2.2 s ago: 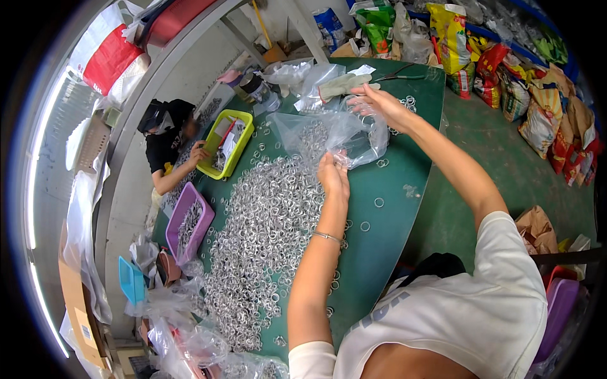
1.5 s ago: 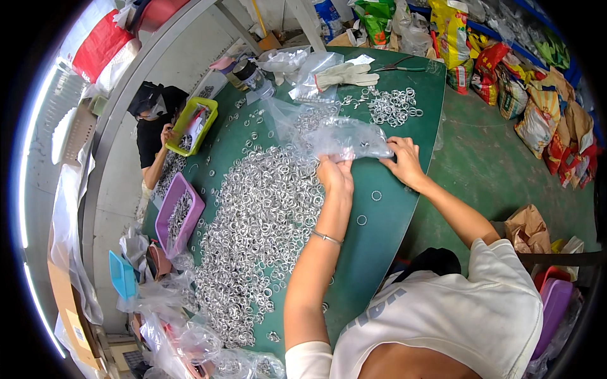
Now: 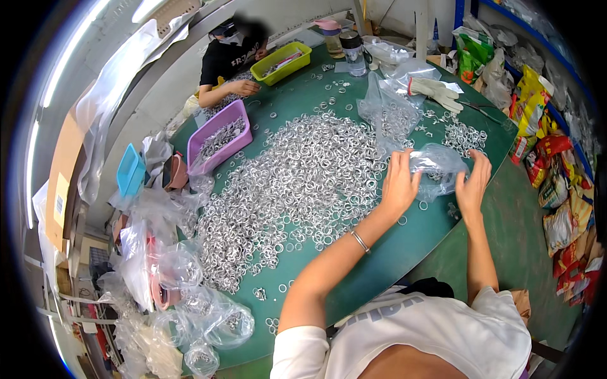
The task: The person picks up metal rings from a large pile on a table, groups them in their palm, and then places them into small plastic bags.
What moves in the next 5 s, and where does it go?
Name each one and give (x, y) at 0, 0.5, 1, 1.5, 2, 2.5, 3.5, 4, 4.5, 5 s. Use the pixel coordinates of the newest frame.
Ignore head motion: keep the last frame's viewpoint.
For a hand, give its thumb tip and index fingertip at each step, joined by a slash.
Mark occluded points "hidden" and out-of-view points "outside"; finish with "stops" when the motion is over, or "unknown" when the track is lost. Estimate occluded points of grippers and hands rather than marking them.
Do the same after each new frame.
small bunch of metal rings: hidden hidden hidden (322, 292) (322, 292) (322, 292) (322, 292) (322, 292) (323, 292) (310, 296)
left hand: (418, 168)/(412, 152) (407, 154)/(407, 136) (374, 212)/(366, 186) (321, 210)/(307, 191) (294, 198)/(284, 182) (304, 190)/(293, 169) (299, 223)/(299, 207) (286, 281)/(278, 267) (332, 297)/(319, 286) (320, 295)/(314, 288)
right hand: (468, 171)/(473, 152) (429, 197)/(427, 178) (404, 208)/(403, 194) (326, 191)/(325, 169) (306, 186)/(303, 166) (310, 192)/(307, 173) (310, 226)/(303, 205) (319, 249)/(309, 236) (340, 287)/(332, 278) (335, 279)/(328, 273)

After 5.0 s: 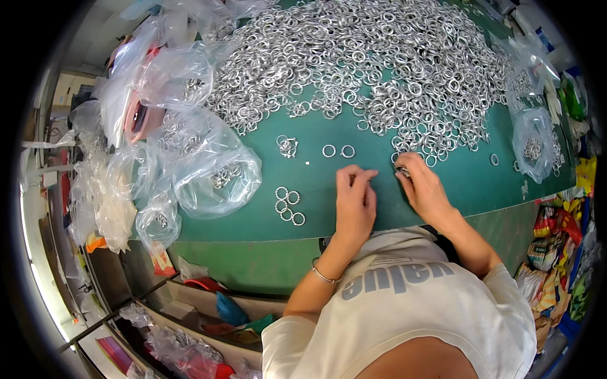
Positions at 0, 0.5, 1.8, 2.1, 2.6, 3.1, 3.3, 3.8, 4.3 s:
small bunch of metal rings: (358, 182) (306, 235) (334, 160) (359, 200) (313, 170) hidden hidden hidden hidden
cluster of five metal rings: (288, 206) (288, 206) (288, 206) (288, 206) (288, 206) (288, 206) (288, 206) (316, 231) (295, 246)
left hand: (368, 187)/(370, 173) (300, 224)/(302, 210) (344, 155)/(333, 149) (354, 177)/(367, 176) (302, 148)/(306, 139) (180, 115)/(184, 98) (263, 216)/(277, 219) (310, 226)/(329, 220) (280, 238)/(285, 237)
right hand: (399, 176)/(398, 163) (350, 161)/(352, 139) (380, 150)/(375, 155) (360, 176)/(363, 173) (364, 179)/(363, 174) (374, 173)/(372, 172) (359, 188)/(353, 177) (329, 247)/(302, 240) (335, 235)/(325, 236)

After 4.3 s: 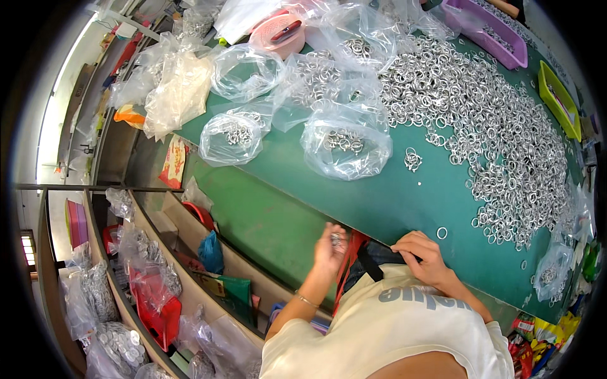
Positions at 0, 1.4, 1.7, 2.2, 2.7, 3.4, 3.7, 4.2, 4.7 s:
cluster of five metal rings: (337, 240) (309, 135) hidden hidden hidden hidden hidden hidden hidden
single metal ring: (442, 233) (442, 233) (440, 219) (427, 203) (413, 187) (417, 184) (417, 184) (417, 184) hidden
left hand: (331, 224)/(336, 226) (316, 144)/(317, 125) (439, 243)/(453, 225) (424, 201)/(432, 196) (411, 187)/(419, 181) (444, 207)/(456, 194) (437, 222)/(452, 205) (429, 207)/(439, 201) (442, 211)/(455, 188)
right hand: (401, 252)/(396, 248) (475, 229)/(476, 224) (492, 224)/(512, 209) (442, 235)/(456, 215) (437, 217)/(454, 195) (492, 234)/(498, 227) (475, 214)/(482, 207) (479, 202)/(482, 192) (531, 247)/(534, 240)

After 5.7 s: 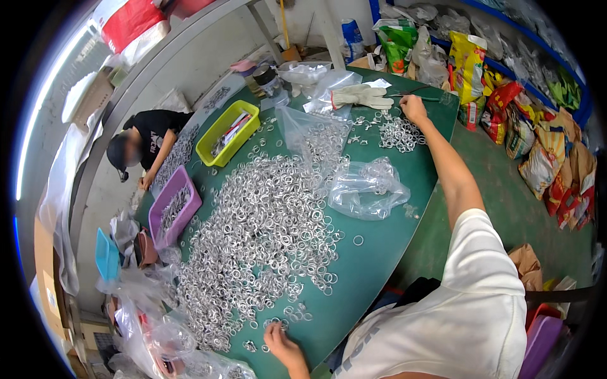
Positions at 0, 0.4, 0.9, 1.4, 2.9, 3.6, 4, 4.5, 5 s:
handful of metal rings: hidden hidden hidden hidden hidden (268, 266) (273, 270) (270, 279) (271, 287)
left hand: (281, 333)/(278, 325) (271, 336)/(265, 325) (280, 340)/(275, 333) (266, 349)/(252, 341) (266, 328)/(263, 323) (272, 322)/(264, 311) (274, 319)/(262, 310) (272, 287)/(263, 280) (270, 296)/(263, 287)
right hand: (402, 103)/(401, 101) (344, 213)/(329, 203) (320, 298)/(309, 291) (325, 294)/(323, 291) (281, 289)/(274, 282) (266, 273)/(260, 270) (262, 266)/(269, 274) (265, 273)/(273, 283) (270, 282)/(275, 289)

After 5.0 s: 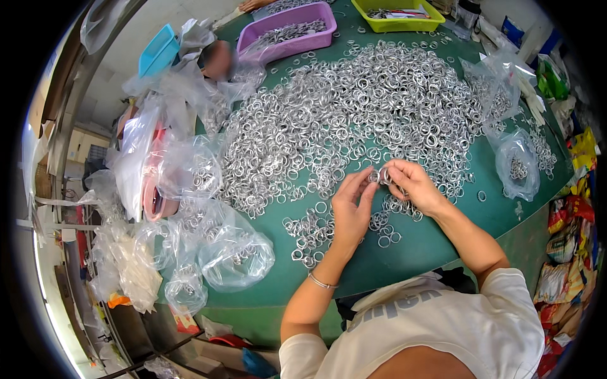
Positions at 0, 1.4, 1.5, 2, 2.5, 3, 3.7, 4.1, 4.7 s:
handful of metal rings: (382, 176) (377, 187) (377, 187) (384, 180) (382, 186) (380, 187) (383, 187) (411, 172) (418, 166)
left hand: (373, 185)/(372, 170) (366, 188)/(367, 176) (365, 188)/(367, 176) (376, 190)/(369, 171) (373, 190)/(374, 180) (365, 187)/(367, 183) (344, 179)/(349, 172) (362, 176)/(367, 177) (353, 126)/(351, 118)
right hand: (387, 169)/(382, 180) (383, 184)/(383, 183) (384, 184)/(382, 184) (390, 174)/(384, 179) (388, 179)/(380, 185) (385, 188)/(383, 183) (382, 190)/(380, 186) (407, 152)/(401, 162) (411, 147)/(405, 154)

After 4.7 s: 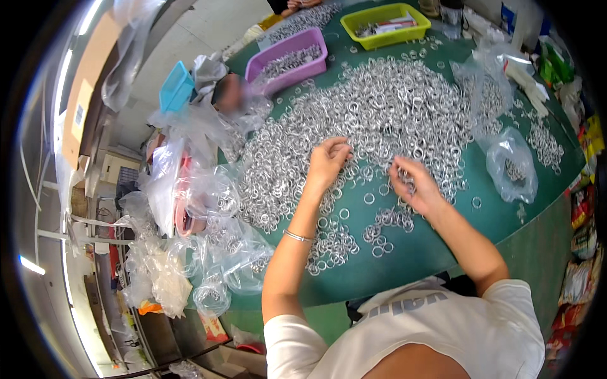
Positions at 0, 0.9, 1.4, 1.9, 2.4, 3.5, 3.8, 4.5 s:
handful of metal rings: (406, 180) (368, 217) (339, 214) (311, 215) (312, 215) (346, 217) (343, 221) (329, 218)
left hand: (347, 148)/(347, 140) (361, 205)/(378, 196) (337, 193)/(343, 187) (300, 195)/(306, 192) (303, 196)/(307, 190) (342, 195)/(353, 192) (343, 206)/(351, 194) (320, 197)/(327, 188)
right hand: (398, 162)/(394, 170) (362, 218)/(358, 211) (343, 156)/(343, 149) (346, 209)/(332, 187) (379, 181)/(376, 174) (363, 168)/(359, 160) (376, 167)/(377, 162) (353, 149)/(347, 141)

